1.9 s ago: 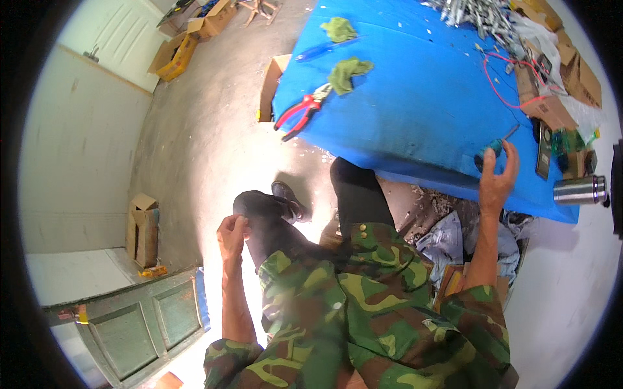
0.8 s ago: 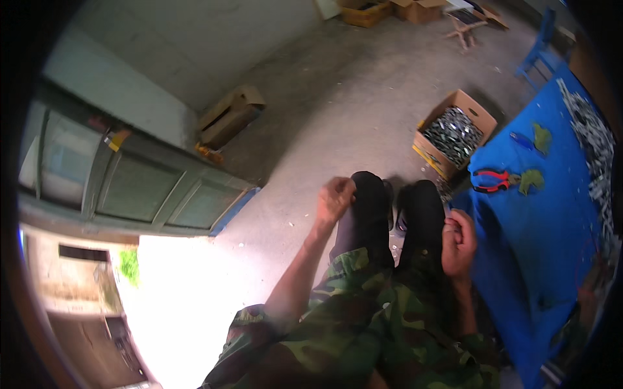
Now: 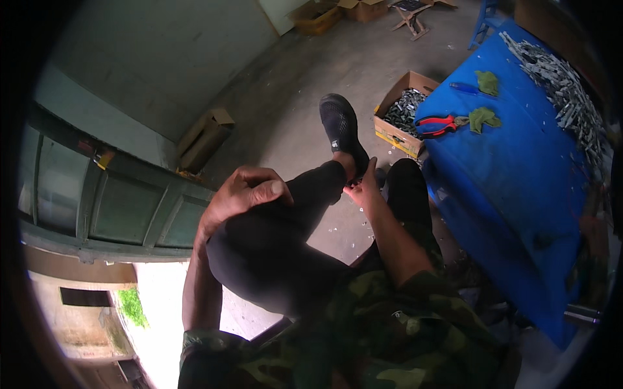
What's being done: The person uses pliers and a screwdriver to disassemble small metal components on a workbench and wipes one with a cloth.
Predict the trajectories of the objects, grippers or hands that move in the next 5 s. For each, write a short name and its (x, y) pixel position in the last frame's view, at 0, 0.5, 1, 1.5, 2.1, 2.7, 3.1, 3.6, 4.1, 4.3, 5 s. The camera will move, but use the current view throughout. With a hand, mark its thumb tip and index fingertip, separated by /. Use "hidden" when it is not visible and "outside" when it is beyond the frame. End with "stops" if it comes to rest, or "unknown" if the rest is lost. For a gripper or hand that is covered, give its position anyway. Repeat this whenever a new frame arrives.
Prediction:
black slip-on shoe: (342, 130) (347, 126) (339, 131) (291, 86) (314, 115) (329, 113) (341, 140) (342, 154) (370, 195) (364, 194) (338, 206)
left hand: (282, 188)/(284, 200) (275, 222)/(279, 226) (263, 197)/(275, 217) (255, 172)/(264, 203) (251, 172)/(259, 199) (248, 172)/(255, 197) (248, 174)/(255, 198) (248, 181)/(259, 198) (280, 170)/(281, 168) (305, 185)/(299, 175) (303, 199)/(293, 187)
right hand: (376, 159)/(354, 167) (380, 146)/(353, 144) (374, 128)/(358, 134) (307, 77)/(337, 48) (338, 100)/(360, 94) (362, 99)/(373, 98) (376, 136)/(374, 145) (370, 162)/(363, 167) (369, 175)/(369, 189) (355, 191)/(362, 197) (342, 215)/(346, 200)

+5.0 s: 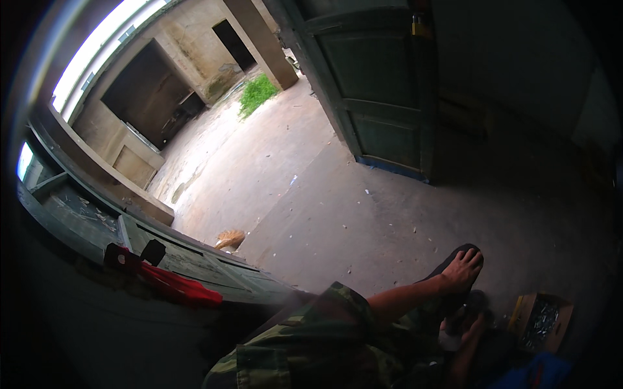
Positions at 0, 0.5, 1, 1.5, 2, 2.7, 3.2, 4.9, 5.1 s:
black slip-on shoe: (469, 310) (469, 310) (477, 310) (484, 294) (484, 294) (484, 294) (484, 294) (514, 285) (517, 289)
left hand: (473, 278)/(481, 263) (471, 285)/(481, 271) (469, 292)/(483, 279) (472, 300)/(485, 288) (479, 314)/(490, 308) (480, 308)/(491, 301) (482, 312)/(491, 307) (522, 335)/(501, 328) (519, 341)/(503, 338)
right hand: (465, 322)/(475, 316) (479, 320)/(472, 322) (495, 327)/(481, 327) (474, 313)/(471, 312) (473, 313)/(468, 312) (471, 306)/(464, 306) (475, 307)/(467, 306) (487, 309)/(476, 309) (490, 314)/(480, 316)

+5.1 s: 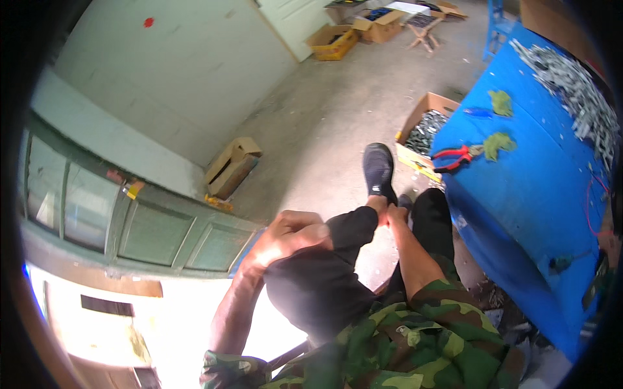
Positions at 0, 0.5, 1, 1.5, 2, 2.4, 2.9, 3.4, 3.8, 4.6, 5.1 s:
black slip-on shoe: (379, 171) (383, 177) (385, 179) (376, 180) (382, 198) (382, 198) hidden hidden hidden hidden hidden
left hand: (325, 230)/(326, 244) (315, 221)/(320, 239) (312, 212)/(318, 231) (304, 203)/(316, 218) (331, 198)/(329, 190) (395, 226)/(396, 217) (431, 219)/(431, 214) (458, 220)/(458, 216) (482, 192)/(481, 190) (497, 187)/(495, 184) (497, 192)/(498, 189)
right hand: (393, 204)/(394, 214) (389, 213)/(387, 214) (383, 227)/(387, 232) (384, 221)/(388, 229) (375, 213)/(374, 216) (470, 227)/(470, 224) (552, 225)/(554, 224) (549, 218)/(549, 221) (575, 299)/(573, 303) (568, 318)/(567, 320) (582, 169)/(583, 171)

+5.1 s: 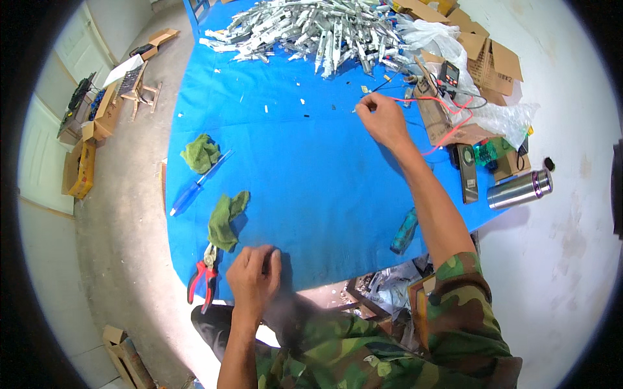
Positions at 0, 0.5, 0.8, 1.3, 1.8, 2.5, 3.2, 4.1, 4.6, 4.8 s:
green wiping cloth: (226, 219) (226, 219) (226, 219) (226, 219) (226, 219) (226, 219) (224, 206) (294, 236) (321, 252) (314, 245)
long silver metal component: hidden (336, 50) (327, 51) (319, 54) (313, 57) (309, 247) (307, 252) (313, 255) (302, 247) (295, 242)
left hand: (273, 253)/(269, 251) (276, 262)/(271, 259) (277, 266)/(272, 260) (276, 262)/(273, 260) (278, 260)/(274, 257) (248, 260)/(241, 253) (221, 220)/(217, 200) (291, 234)/(282, 233) (324, 261)/(316, 256) (314, 253)/(308, 246)
right hand: (360, 108)/(363, 107) (331, 67)/(344, 66) (315, 64)/(336, 60) (321, 63)/(327, 59) (313, 67)/(322, 61) (322, 250)/(327, 242) (316, 260)/(322, 248) (320, 261)/(325, 255) stops

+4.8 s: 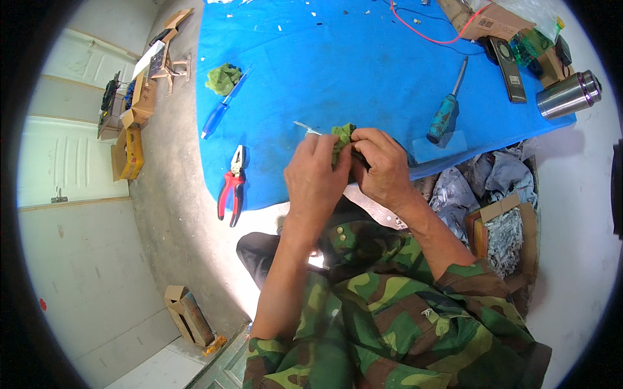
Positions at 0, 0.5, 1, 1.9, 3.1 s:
green wiping cloth: (341, 138) (311, 127) (347, 144) (304, 125) (300, 119)
long silver metal component: (317, 133) (336, 146) (325, 139) (334, 143) (331, 141)
left hand: (342, 148)/(334, 140) (315, 129)/(303, 127) (353, 157)/(343, 150) (307, 127)/(294, 126) (299, 123)/(290, 122)

